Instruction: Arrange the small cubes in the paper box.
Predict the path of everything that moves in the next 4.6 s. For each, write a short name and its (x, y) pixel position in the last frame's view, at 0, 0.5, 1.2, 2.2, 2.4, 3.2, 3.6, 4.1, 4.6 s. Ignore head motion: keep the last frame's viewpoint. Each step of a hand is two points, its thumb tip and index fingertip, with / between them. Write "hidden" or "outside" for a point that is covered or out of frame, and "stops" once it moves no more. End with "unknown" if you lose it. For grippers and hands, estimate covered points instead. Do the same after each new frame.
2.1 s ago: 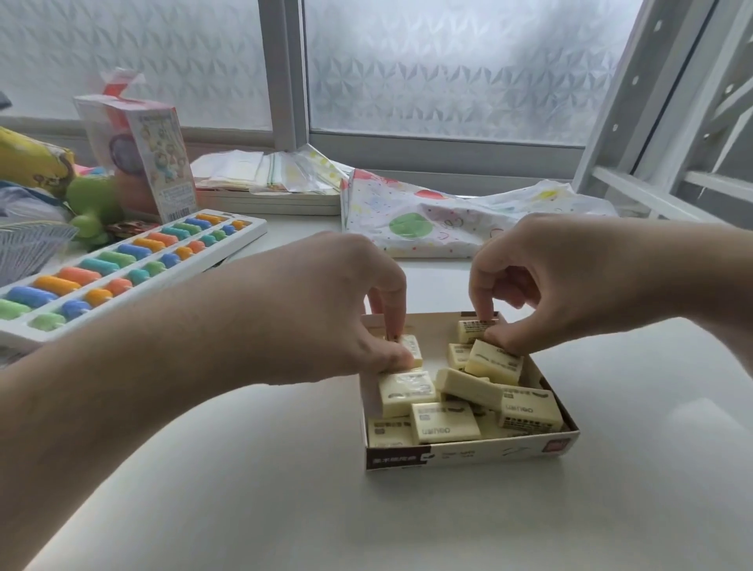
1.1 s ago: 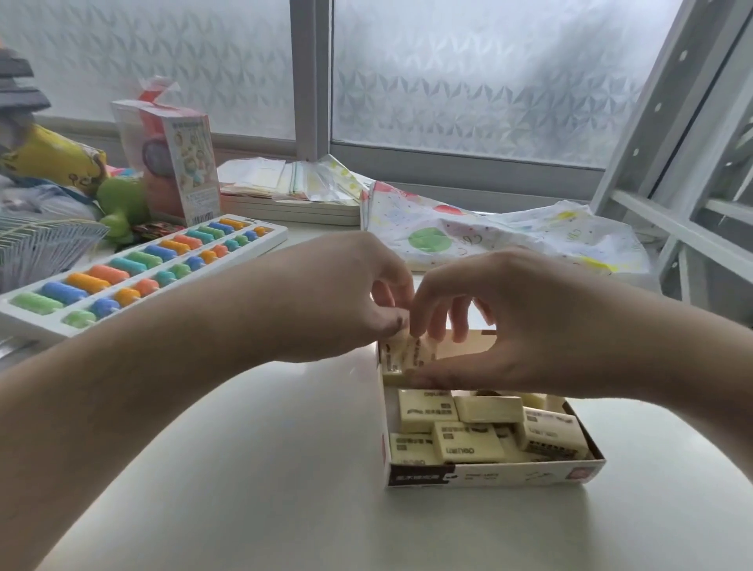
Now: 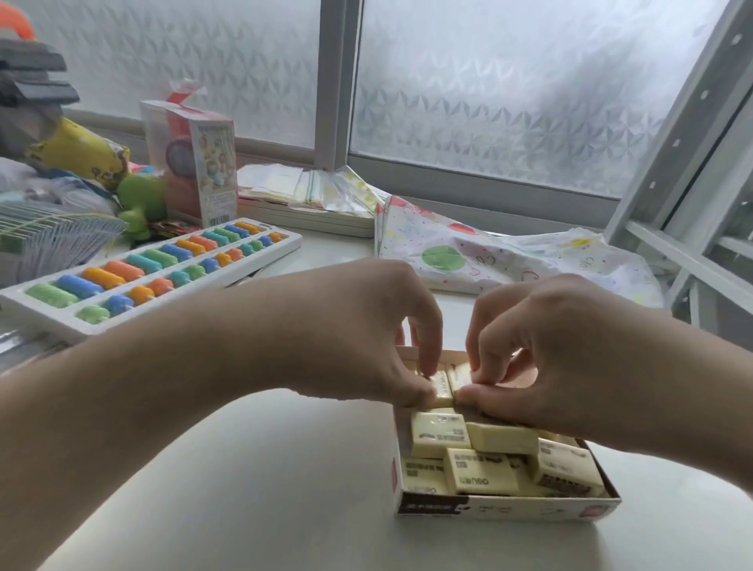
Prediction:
pale yellow wrapped eraser: (439, 387) hidden hidden (456, 378) stops
pale yellow wrapped eraser: (461, 380) hidden hidden (480, 389) stops
pale yellow wrapped eraser: hidden (498, 390) (502, 397) (524, 400) (511, 394) (501, 386) (506, 393) (500, 386) (501, 378)
left hand: (455, 395)/(443, 379) (493, 390)/(498, 364) (505, 403)/(502, 382) (459, 339)/(474, 353) (476, 362)/(477, 369) (479, 360)/(473, 377) (481, 363)/(472, 379) (435, 350)/(470, 351) (417, 312)/(453, 319)
right hand: (444, 398)/(489, 410) (451, 404)/(486, 376) (495, 354)/(489, 345) (500, 377)/(522, 372) (494, 415)/(548, 406) (490, 413)/(480, 375) (481, 407)/(475, 382) (489, 397)/(504, 391) (444, 419)/(454, 373)

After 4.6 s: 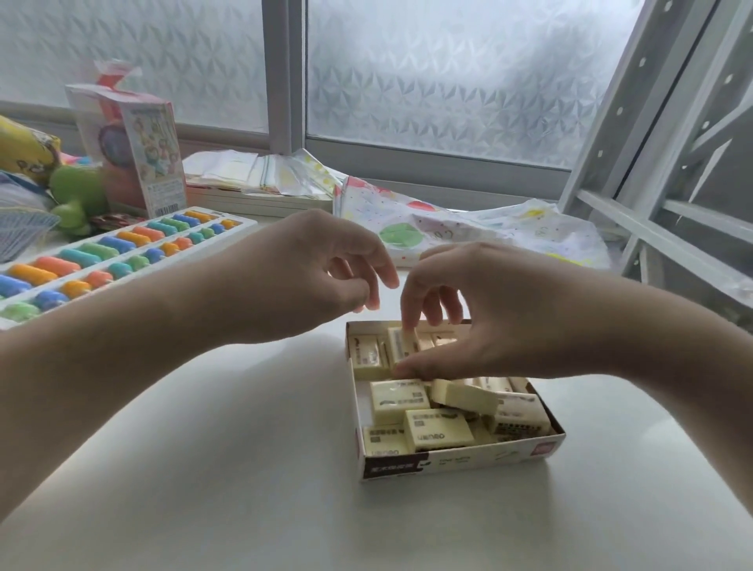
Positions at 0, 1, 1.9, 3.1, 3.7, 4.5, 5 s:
pale yellow wrapped eraser: (399, 399) (399, 399) (403, 391) (398, 342) stops
pale yellow wrapped eraser: (465, 397) (465, 397) (460, 394) (460, 341) (451, 338) stops
pale yellow wrapped eraser: hidden hidden hidden (408, 394) (409, 393) (413, 336) (421, 306)
pale yellow wrapped eraser: (402, 347) (421, 360) (396, 354) hidden hidden hidden hidden
pale yellow wrapped eraser: (445, 341) (478, 352) hidden hidden hidden hidden hidden
left hand: (367, 286)/(402, 290) (437, 351)/(458, 359) (406, 411)/(413, 374) (433, 361)/(436, 325) (416, 406)/(454, 389) (444, 375)/(433, 327) (443, 317)/(444, 262)
right hand: (389, 385)/(403, 342) (461, 370)/(454, 350) (451, 440)/(445, 397) (439, 350)/(454, 330) (459, 374)/(466, 380) (440, 339)/(434, 360) (431, 348)/(416, 308)

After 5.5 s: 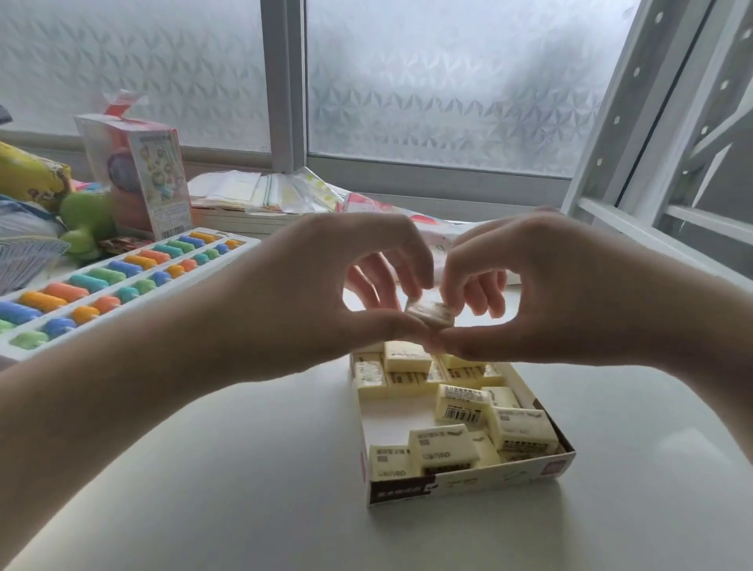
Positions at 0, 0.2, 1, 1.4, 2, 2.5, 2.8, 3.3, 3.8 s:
pale yellow wrapped eraser: (407, 357) (407, 357) (407, 357) (407, 357) (407, 357) (407, 357) (396, 369) (413, 385) (407, 420)
pale yellow wrapped eraser: (429, 314) (417, 324) (374, 398) (375, 419) stops
left hand: (440, 336)/(433, 288) (392, 343)/(403, 273) (380, 341)/(382, 340) (383, 345)/(386, 342) stops
right hand: (429, 357)/(449, 331) (428, 377)/(406, 309) (368, 462)/(354, 401) (375, 458)/(361, 428) (421, 361)/(407, 328) (410, 394)/(373, 335) (405, 416)/(367, 350) (422, 431)/(400, 381) (410, 456)/(381, 406)

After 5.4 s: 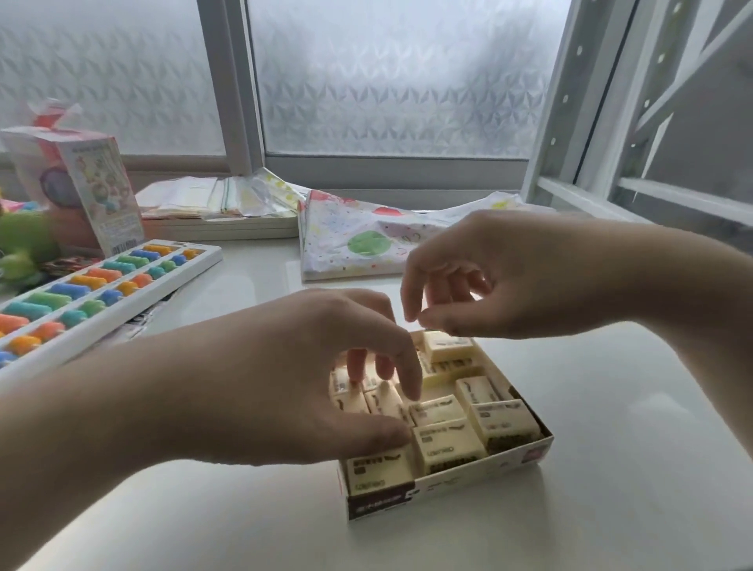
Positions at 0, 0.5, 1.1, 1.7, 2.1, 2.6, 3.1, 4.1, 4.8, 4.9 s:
pale yellow wrapped eraser: (447, 345) (447, 345) (447, 345) (447, 345) (447, 345) (447, 345) (444, 363) (470, 294) (474, 314) (480, 346)
pale yellow wrapped eraser: (437, 412) (451, 410) (419, 339) (420, 385) (416, 408) stops
pale yellow wrapped eraser: (478, 392) (478, 392) (478, 392) (478, 392) (478, 392) (478, 392) (478, 392) (462, 395) (456, 387) (455, 389)
left hand: (421, 428)/(416, 400) (477, 420)/(484, 403) (424, 338)/(426, 304) (371, 305)/(376, 290) (391, 350)/(400, 322) (403, 368)/(412, 337) (437, 391)/(460, 361) (498, 424)/(496, 376) (509, 421)/(475, 354) (503, 418)/(479, 368)
right hand: (417, 324)/(408, 328) (411, 345)/(421, 343) (426, 286)/(404, 290) (427, 426)/(389, 383) (424, 429)/(399, 396) (436, 343)/(431, 332) (434, 383)/(420, 351) (475, 312)/(446, 287) (473, 350)/(463, 320) (486, 383)/(463, 350)

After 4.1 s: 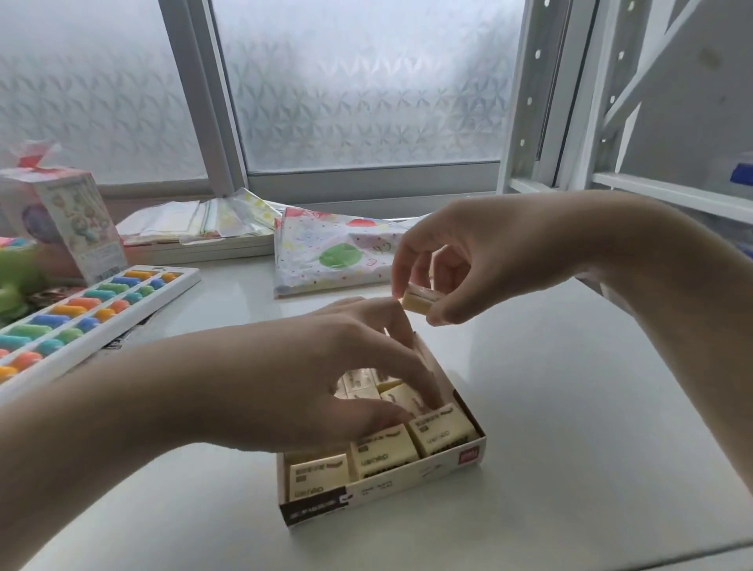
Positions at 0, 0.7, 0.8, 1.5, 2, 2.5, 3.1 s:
pale yellow wrapped eraser: (422, 301) (414, 322) (415, 354) (417, 387) (407, 385) (420, 393) (420, 393)
pale yellow wrapped eraser: (406, 401) (389, 394) (388, 397) (392, 398) stops
left hand: (436, 428)/(446, 380) (435, 424)/(416, 361) (430, 422)/(419, 375) (426, 419)/(410, 389) (423, 411)/(401, 390) (411, 385)/(393, 386) (331, 391)/(337, 398)
right hand: (422, 319)/(394, 297) (402, 359)/(404, 329) (405, 390)/(399, 358) (385, 431)/(392, 400) (388, 436)/(396, 405) (379, 392)/(397, 399) (333, 474)/(346, 452)

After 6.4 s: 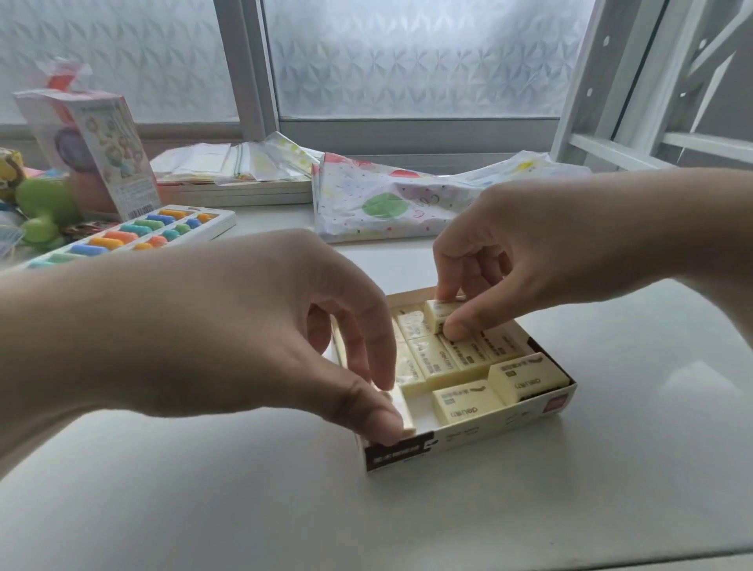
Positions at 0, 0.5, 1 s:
left hand: (531, 524)/(410, 423) (439, 404)/(455, 412) (524, 416)/(504, 345)
right hand: (432, 336)/(441, 320) (430, 336)/(441, 318) (425, 347)/(462, 318)

